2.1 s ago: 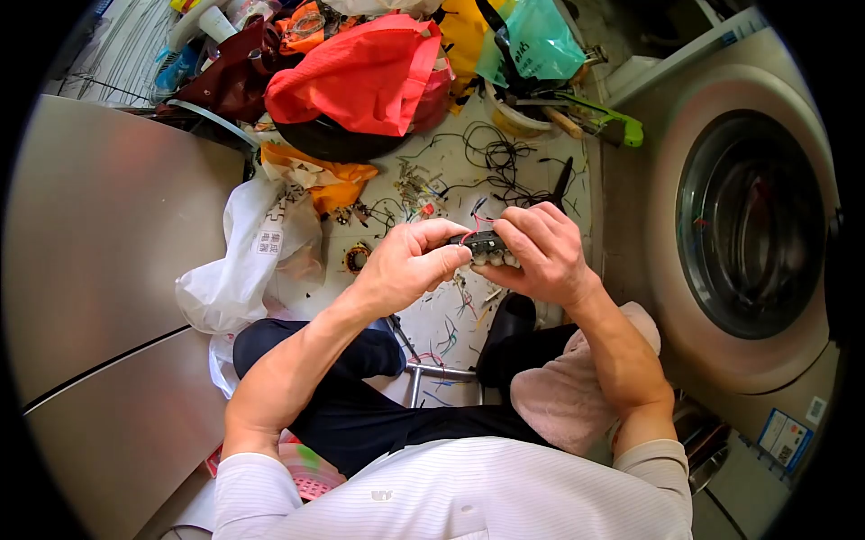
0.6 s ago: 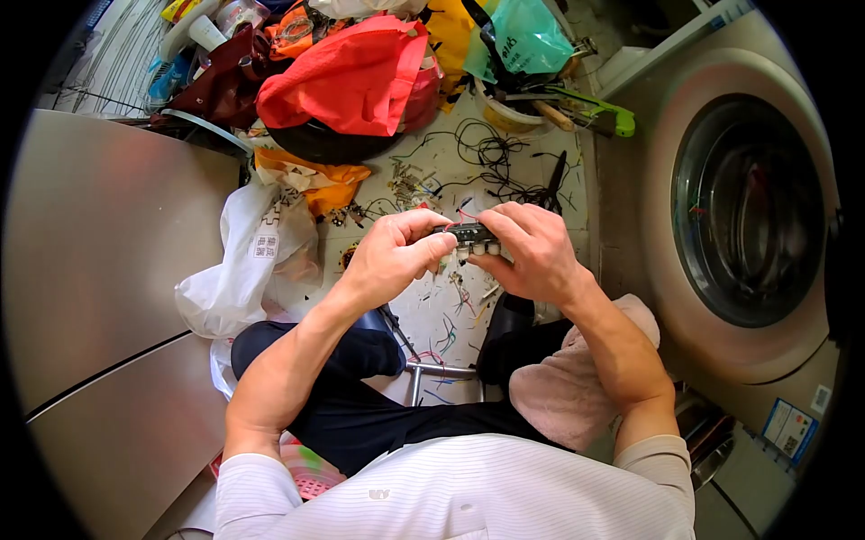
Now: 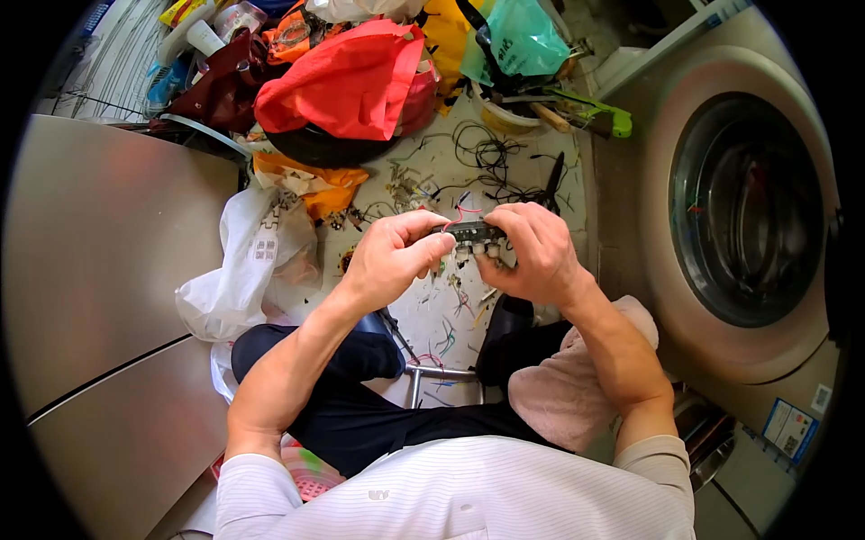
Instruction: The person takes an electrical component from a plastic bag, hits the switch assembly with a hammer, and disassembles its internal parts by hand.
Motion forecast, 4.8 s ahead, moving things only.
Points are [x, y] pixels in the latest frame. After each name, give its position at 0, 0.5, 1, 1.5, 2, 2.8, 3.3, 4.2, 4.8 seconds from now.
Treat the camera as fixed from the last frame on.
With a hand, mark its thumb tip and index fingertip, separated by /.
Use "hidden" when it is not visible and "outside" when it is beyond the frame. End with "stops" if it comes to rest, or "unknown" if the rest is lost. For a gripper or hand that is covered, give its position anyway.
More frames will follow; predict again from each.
black push-button switch assembly: [470, 234] [462, 229] [465, 238] [462, 224] [463, 231] [444, 236] [447, 228] [514, 278] [468, 266]
left hand: [451, 240]/[457, 233] [440, 236]/[449, 235] [442, 244]/[449, 239] [442, 238]/[449, 221] [446, 237]/[453, 222] [421, 203]/[422, 182] [415, 209]/[417, 200] [492, 275]/[496, 267] [440, 308]/[442, 300]
right hand: [485, 251]/[492, 217] [485, 251]/[489, 211] [486, 259]/[493, 226] [485, 237]/[485, 208] [488, 233]/[477, 218] [479, 237]/[470, 229] [485, 225]/[476, 214] [648, 325]/[650, 299] [534, 382]/[532, 381]

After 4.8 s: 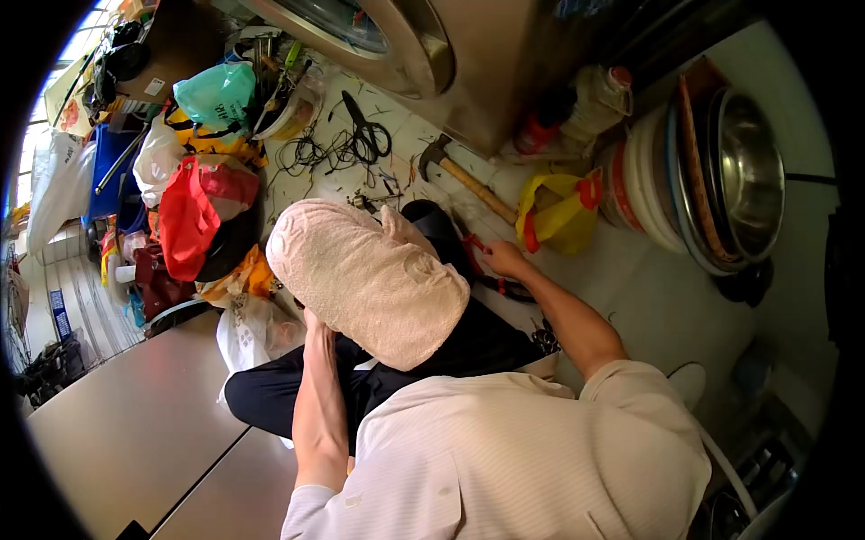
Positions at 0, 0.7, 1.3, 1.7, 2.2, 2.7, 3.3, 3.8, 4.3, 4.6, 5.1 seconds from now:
black push-button switch assembly: [295, 240] [327, 243] [341, 189] [352, 216] [334, 197] [341, 247] [336, 244] [331, 243] [326, 202] stops
claw hammer with wooden handle: [454, 169] [454, 169] [452, 165] [457, 166] [467, 170] [449, 170] [445, 167] [433, 194] [387, 187] [367, 190] [351, 177]
metal motor rotor with shaft: hidden [356, 202] [356, 202] [367, 217] [371, 225] stops
left hand: [320, 279]/[325, 271] [325, 255]/[328, 253] [335, 198]/[339, 197] [350, 224]/[353, 224] [332, 207]/[331, 205] [337, 253]/[342, 257] [339, 278]/[343, 280] [333, 253]/[334, 252] [323, 213]/[323, 213] stops
right hand: [484, 257]/[487, 257] [446, 209]/[449, 204] [436, 186]/[434, 178] [444, 183]/[444, 167] [459, 181]/[461, 164] [457, 185]/[460, 178] [460, 189]/[465, 181] [436, 220]/[448, 209] [382, 202]/[394, 195] [357, 199]/[368, 192] [337, 191]/[347, 185]

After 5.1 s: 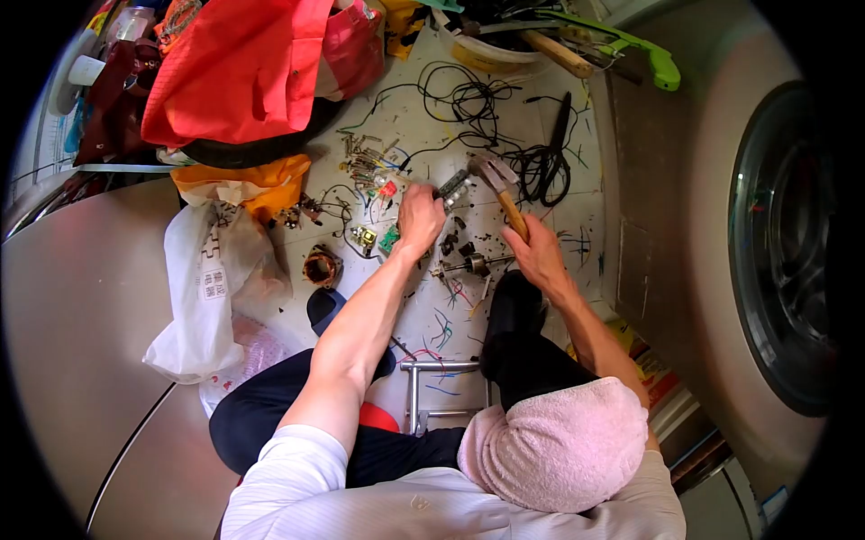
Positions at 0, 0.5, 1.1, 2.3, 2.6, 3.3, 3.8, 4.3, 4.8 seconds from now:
claw hammer with wooden handle: [504, 197] [509, 209] [497, 202] [509, 194] [511, 196] [497, 197] [521, 203] [530, 195] [525, 194]
left hand: [440, 199]/[434, 192] [440, 200]/[441, 206] [455, 211]/[435, 194] [450, 201]/[441, 185] [439, 196]/[437, 183] [445, 195]/[443, 183] stops
right hand: [507, 231]/[517, 228] [512, 245]/[522, 242] [502, 241]/[510, 236] [509, 229]/[518, 220] [511, 235]/[520, 228] [502, 232]/[512, 224] [509, 226]/[516, 214] [512, 224]/[523, 216] [507, 222]/[514, 211]

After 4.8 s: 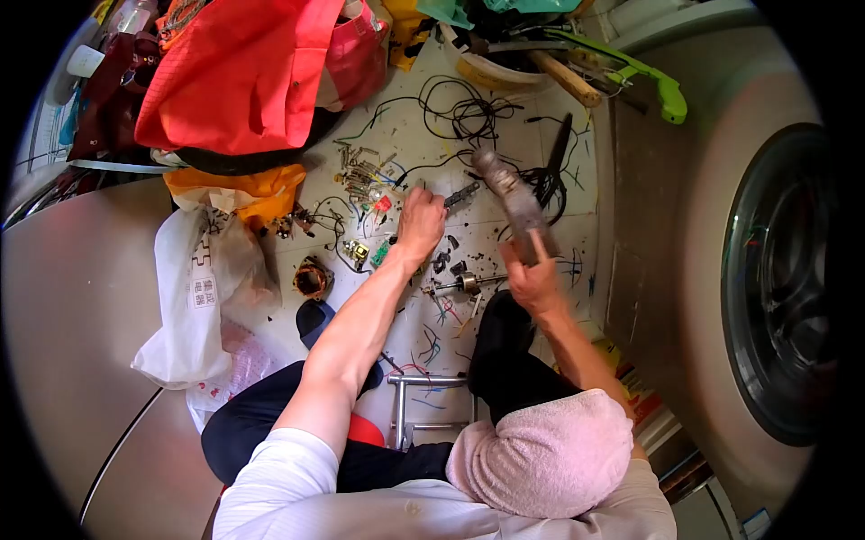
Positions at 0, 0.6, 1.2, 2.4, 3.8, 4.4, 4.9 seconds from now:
black push-button switch assembly: [458, 197] [457, 197] [459, 193] [458, 205] [451, 194] [470, 189] [486, 185]
claw hammer with wooden handle: [522, 219] [498, 215] [519, 204] [505, 222] [492, 215] [492, 211] [544, 249]
left hand: [446, 209]/[440, 206] [447, 208]/[441, 203] [449, 204]/[441, 200] [449, 219]/[439, 205] [445, 213]/[438, 204] [432, 213]/[429, 204] [485, 209]/[473, 199]
right hand: [502, 247]/[509, 236] [498, 247]/[508, 243] [506, 240]/[513, 232] [502, 253]/[510, 253] [491, 247]/[502, 245] [489, 241]/[502, 241] [529, 277]/[535, 283]

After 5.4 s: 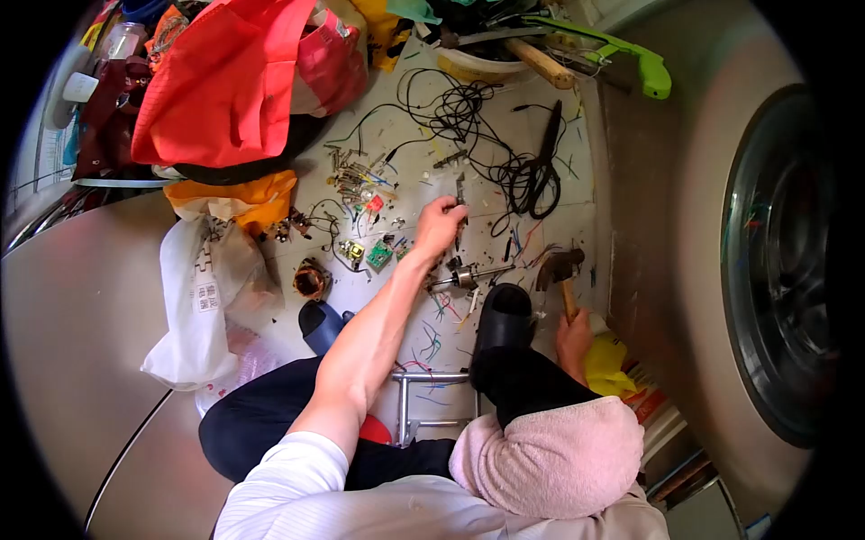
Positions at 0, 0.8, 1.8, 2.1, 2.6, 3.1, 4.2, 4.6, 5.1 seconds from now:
black push-button switch assembly: [459, 202] [455, 289] [394, 398] [394, 394] [385, 412] [388, 409] [394, 403] [399, 397] [391, 412]
claw hammer with wooden handle: [565, 282] [563, 303] stops
white notched strip: hidden hidden hidden hidden [397, 410] [422, 386] hidden hidden hidden
left hand: [463, 209]/[462, 208] [444, 306]/[465, 289] [399, 417]/[407, 402] [400, 412]/[406, 392] [381, 422]/[407, 403] [379, 420]/[410, 393] [401, 422]/[405, 397] [403, 415]/[412, 389] [381, 424]/[421, 395]
right hand: [563, 314]/[574, 312] [594, 325]/[592, 310] [400, 384]/[409, 374] [402, 384]/[412, 371] [400, 393]/[402, 398] [425, 363]/[430, 366] [399, 397]/[400, 396] [403, 385]/[404, 389] [410, 369]/[407, 374]

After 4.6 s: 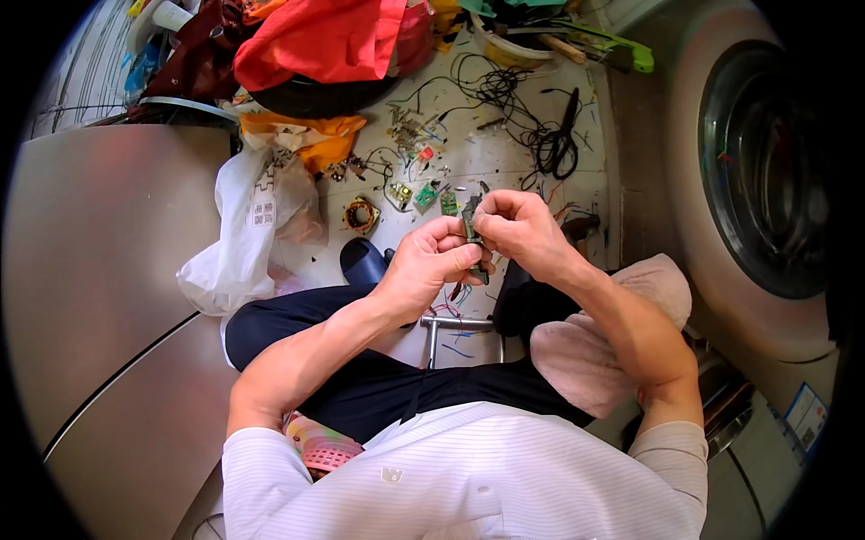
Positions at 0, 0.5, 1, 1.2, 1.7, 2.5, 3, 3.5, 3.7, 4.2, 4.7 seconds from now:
black push-button switch assembly: [473, 236] [473, 232] [471, 231] [470, 231] [437, 212] [414, 201] [428, 217] [424, 185] [442, 203] [427, 201] [422, 192]
thin gray metal strip: hidden [480, 204] [483, 208] [484, 206] [492, 193] [464, 207] [462, 218] [465, 185] [472, 198] [465, 194] [457, 197]
left hand: [477, 247]/[482, 236] [468, 233]/[494, 225] [469, 233]/[497, 222] [467, 233]/[495, 222] [437, 215]/[454, 199] [439, 201]/[443, 209] [443, 199]/[449, 216] [449, 184]/[445, 198] [451, 180]/[456, 201] [446, 185]/[451, 199] [439, 197]/[432, 209]
right hand: [480, 221]/[478, 229] [491, 193]/[486, 205] [486, 192]/[481, 202] [490, 191]/[479, 199] [500, 190]/[472, 180] [480, 201]/[467, 200] [479, 215]/[470, 226] [485, 194]/[489, 207] [484, 197]/[479, 211] [480, 185]/[474, 202] [469, 196]/[473, 217]

